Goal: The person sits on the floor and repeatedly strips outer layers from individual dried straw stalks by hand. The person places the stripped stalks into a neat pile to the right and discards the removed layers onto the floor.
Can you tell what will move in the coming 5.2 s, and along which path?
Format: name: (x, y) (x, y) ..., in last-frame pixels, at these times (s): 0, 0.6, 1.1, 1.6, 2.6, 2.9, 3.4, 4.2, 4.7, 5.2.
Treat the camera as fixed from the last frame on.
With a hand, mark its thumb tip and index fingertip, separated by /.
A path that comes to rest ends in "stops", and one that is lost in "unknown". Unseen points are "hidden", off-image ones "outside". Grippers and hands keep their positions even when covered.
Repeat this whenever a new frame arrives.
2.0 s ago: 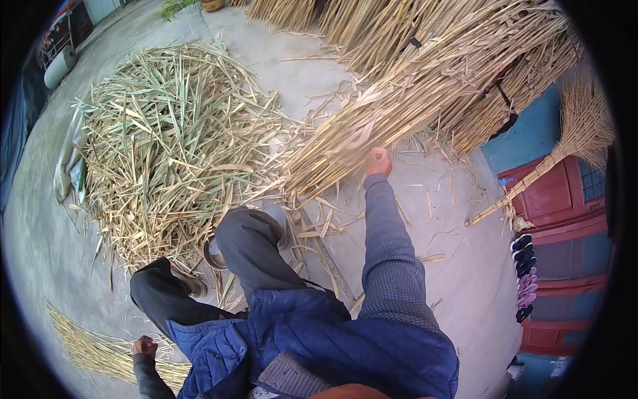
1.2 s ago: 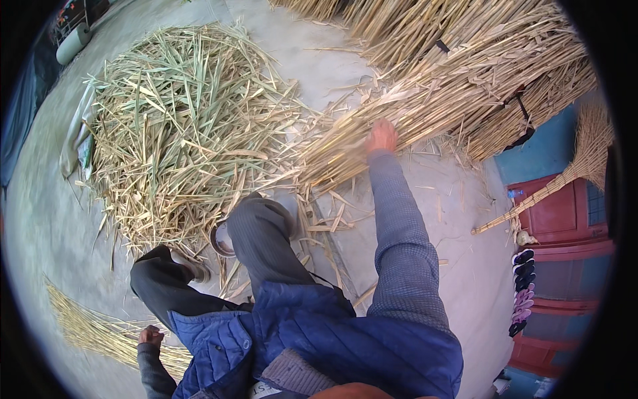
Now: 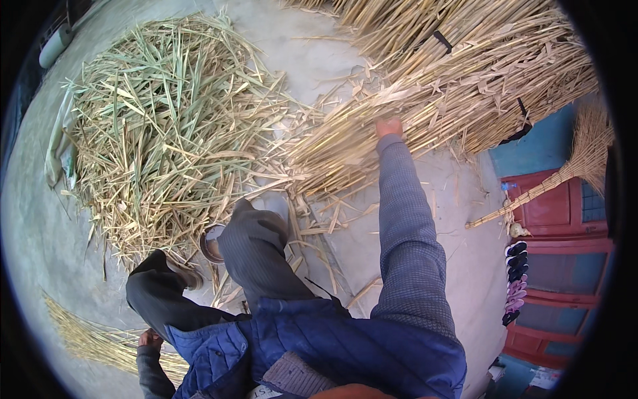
dried straw stalk: hidden hidden hidden (403, 112) (209, 126) (174, 140) (174, 128) (195, 114) (177, 126) (171, 132)
left hand: (163, 335)/(159, 334) (161, 335)/(157, 335) (163, 340)/(158, 339) (160, 335)/(155, 334) (129, 210)/(118, 200) (130, 201)/(133, 195) (127, 192)/(125, 194) (122, 194)/(120, 195) (136, 187)/(132, 184) (130, 188)/(126, 189)
right hand: (373, 119)/(388, 120) (387, 112)/(384, 115) (386, 102)/(392, 108) (394, 106)/(391, 110) (186, 134)/(192, 125) (150, 158)/(155, 143) (150, 146)/(156, 136) (161, 137)/(163, 139) (150, 148)/(156, 147) (144, 150)/(151, 149)

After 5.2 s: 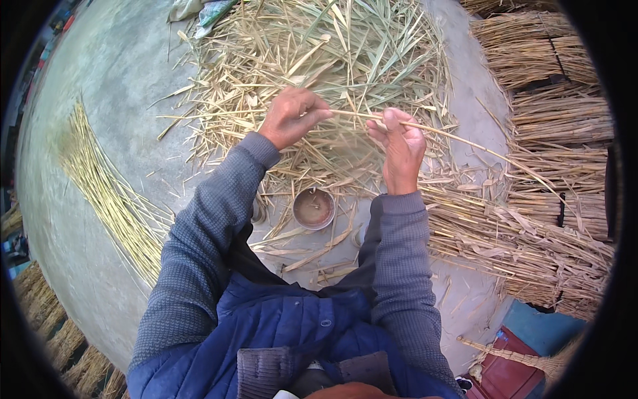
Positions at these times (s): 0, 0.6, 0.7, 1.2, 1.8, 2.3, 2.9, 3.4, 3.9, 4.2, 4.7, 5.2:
dried straw stalk: (429, 129) (420, 125) (423, 127) (423, 128) (432, 132) (423, 127) (393, 126) (393, 122) (398, 128) (397, 126) (386, 124) (394, 122)
left hand: (329, 116)/(322, 112) (318, 104)/(314, 103) (293, 80)/(290, 78) (289, 82)/(280, 72) (273, 83)/(260, 66) (276, 107)/(272, 101) (336, 104)/(333, 96) (311, 106)/(309, 105) (282, 89)/(277, 88) (303, 110)/(297, 97) (316, 105)/(312, 105) (301, 118)/(296, 111)
right hand: (392, 112)/(388, 112) (386, 109)/(381, 114) (392, 110)/(387, 115) (393, 111)/(390, 113) (387, 112)/(384, 113) (398, 113)/(393, 115) (374, 112)/(365, 120) (384, 112)/(376, 117) (387, 119)/(383, 121) (391, 117)/(386, 120) (364, 114)/(365, 119) (378, 113)/(375, 116)

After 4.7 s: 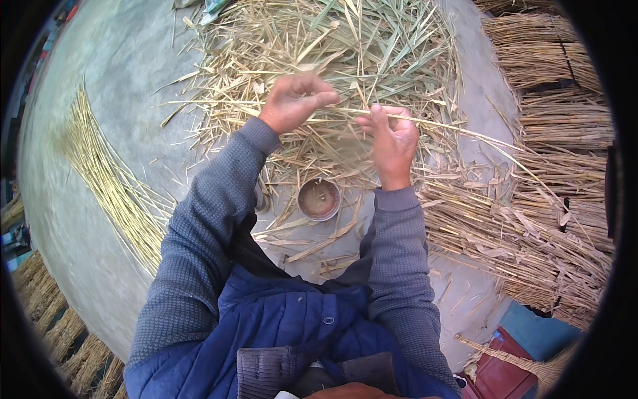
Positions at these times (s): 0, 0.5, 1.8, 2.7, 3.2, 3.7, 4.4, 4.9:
dried straw stalk: (399, 117) (407, 116) (375, 116) (375, 110) (387, 103) (358, 106) (358, 108) (377, 113)
left hand: (327, 94)/(323, 94) (310, 107)/(306, 100) (340, 116)/(339, 106) (318, 107)/(315, 100) (269, 89)/(268, 88) (354, 112)/(354, 103) (356, 112)/(356, 106) (283, 42)/(279, 40)
right hand: (377, 106)/(377, 110) (392, 106)/(388, 108) (377, 109)/(379, 101) (395, 106)/(390, 105) (436, 113)/(434, 109) (390, 107)/(390, 105) (384, 105)/(384, 105) (402, 108)/(401, 111)

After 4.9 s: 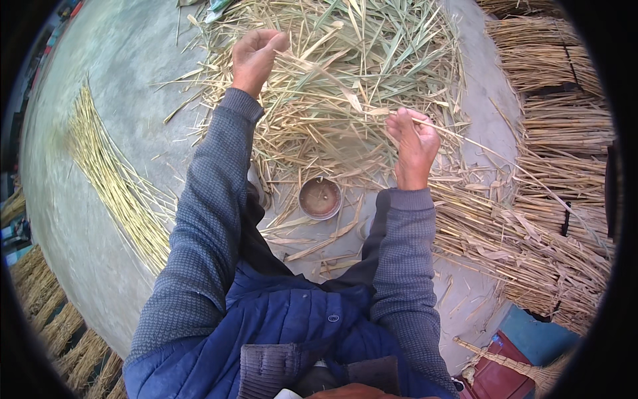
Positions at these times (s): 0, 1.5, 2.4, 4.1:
dried straw stalk: (379, 112) (368, 102) (360, 99) (362, 102)
left hand: (286, 40)/(282, 38) (361, 108)/(356, 101) (349, 99)/(344, 95) (355, 107)/(349, 102)
right hand: (404, 107)/(403, 110) (406, 107)/(403, 106) (413, 108)/(410, 108) (425, 116)/(422, 111)

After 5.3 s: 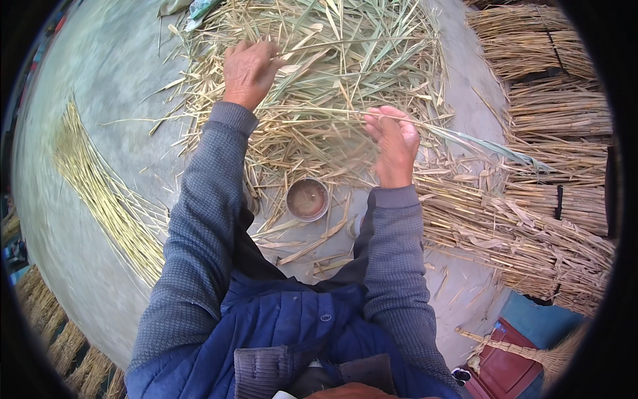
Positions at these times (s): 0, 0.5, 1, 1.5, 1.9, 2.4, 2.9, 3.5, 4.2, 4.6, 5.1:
dried straw stalk: (334, 111) (327, 106) (283, 101) (160, 144) (154, 259) hidden hidden hidden hidden hidden hidden
dried straw stalk: hidden hidden hidden hidden hidden hidden hidden hidden hidden (496, 234) (480, 151)
left hand: (286, 62)/(272, 53) (318, 109)/(314, 103) (317, 110)/(308, 107) (179, 149)/(174, 148) (141, 255)/(143, 251) (190, 146)/(185, 137) (294, 199)/(296, 197) (302, 182)/(302, 180) (299, 154)/(295, 149) (303, 156)/(300, 147) (316, 127)/(315, 102)
right hand: (382, 114)/(384, 110) (377, 108)/(381, 104) (387, 132)/(390, 125) (377, 113)/(390, 101) (383, 128)/(395, 111) (412, 138)/(409, 132) (396, 179)/(396, 164) (459, 183)/(467, 176) (485, 229)/(486, 230) (490, 229)/(491, 232) (507, 154)/(505, 154)

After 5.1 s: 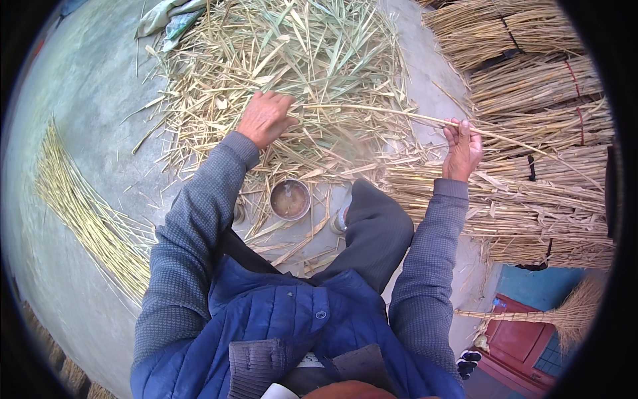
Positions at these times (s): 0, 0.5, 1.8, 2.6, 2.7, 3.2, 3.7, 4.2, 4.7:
dried straw stalk: (439, 122) (413, 101) (410, 112) (405, 112) (404, 115) (397, 112) (388, 108) (390, 110) (376, 106)
long pale leaf sheath: hidden hidden hidden hidden hidden hidden (403, 108) (368, 89) (344, 132)
left hand: (294, 123)/(291, 102) (301, 109)/(300, 97) (277, 102)/(273, 96) (292, 94)/(288, 95) (251, 61)/(249, 63) (295, 107)/(290, 102) (325, 113)/(322, 102) (310, 96)/(308, 98) (284, 103)/(282, 100)
right hand: (464, 122)/(463, 123) (413, 89)/(413, 92) (394, 103)/(392, 104) (370, 101)/(369, 104) (367, 103)/(366, 105) (355, 98)/(351, 102) (356, 101)/(350, 104) (366, 101)/(362, 99) (368, 97)/(365, 100)

